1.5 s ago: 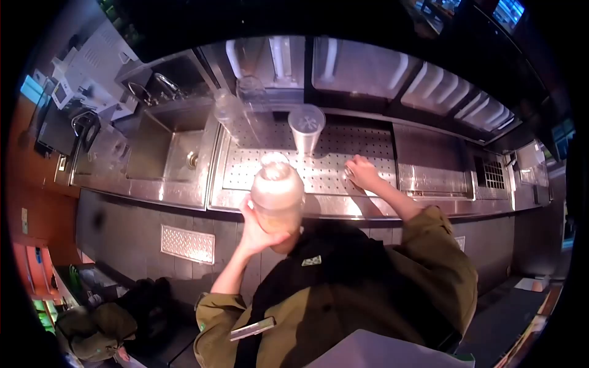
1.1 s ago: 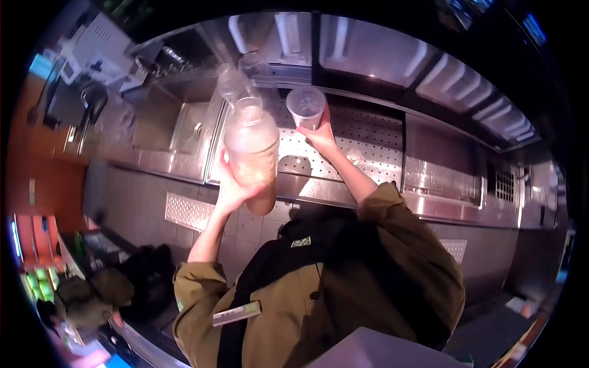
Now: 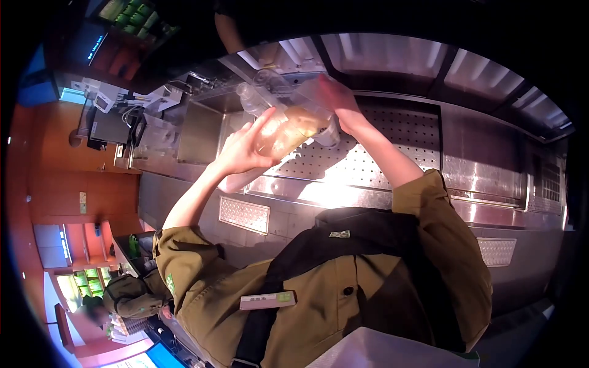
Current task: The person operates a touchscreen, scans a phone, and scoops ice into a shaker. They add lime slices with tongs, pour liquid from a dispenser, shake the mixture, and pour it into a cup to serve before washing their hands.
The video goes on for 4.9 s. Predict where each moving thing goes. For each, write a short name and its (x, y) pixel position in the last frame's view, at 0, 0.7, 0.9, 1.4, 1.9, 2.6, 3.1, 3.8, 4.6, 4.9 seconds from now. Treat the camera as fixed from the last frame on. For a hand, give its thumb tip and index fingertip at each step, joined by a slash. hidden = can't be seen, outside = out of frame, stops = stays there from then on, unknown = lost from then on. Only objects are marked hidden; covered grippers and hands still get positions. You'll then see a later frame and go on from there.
clear plastic cocktail shaker: (280, 136) (276, 133) (275, 133) (271, 130) (269, 129) (254, 122) stops
clear plastic drink cup: (326, 132) (326, 132) (326, 132) (326, 132) (326, 132) (326, 132) (314, 122) (286, 155) (159, 178) (149, 156)
translucent plastic strainer: (313, 96) (313, 97) (313, 97) (315, 95) (313, 94) (305, 99) (328, 85) (322, 109) (145, 163) (153, 124)
left hand: (273, 161)/(271, 107) (269, 160)/(271, 105) (268, 159)/(270, 105) (264, 156)/(267, 104) (264, 158)/(263, 105) (278, 136)/(235, 127) (336, 129)/(282, 123) (308, 161)/(250, 166) (172, 175)/(146, 181) (159, 155)/(138, 163)
right hand: (321, 79)/(314, 84) (323, 79)/(317, 84) (322, 80)/(317, 83) (324, 80)/(316, 82) (322, 78)/(315, 81) (310, 81)/(309, 85) (333, 60)/(328, 67) (328, 88)/(322, 88) (147, 170)/(140, 155) (155, 131)/(149, 119)

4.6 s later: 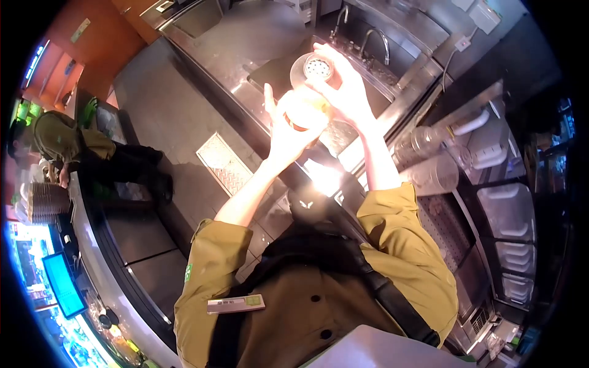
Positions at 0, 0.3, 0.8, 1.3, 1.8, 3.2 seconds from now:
clear plastic drink cup: (305, 111) (290, 59) (217, 45) (80, 165) (63, 220) hidden
translucent plastic strainer: (313, 72) (333, 34) (326, 128) hidden hidden hidden
left hand: (323, 128)/(264, 86) (303, 73)/(253, 43) (227, 50)/(177, 42) (83, 161)/(62, 181) (62, 213)/(56, 232) (259, 86)/(262, 79)
right hand: (306, 84)/(316, 54) (322, 41)/(335, 23) (321, 119)/(328, 121) (299, 123)/(304, 128) (206, 123)/(214, 126) (351, 80)/(361, 74)

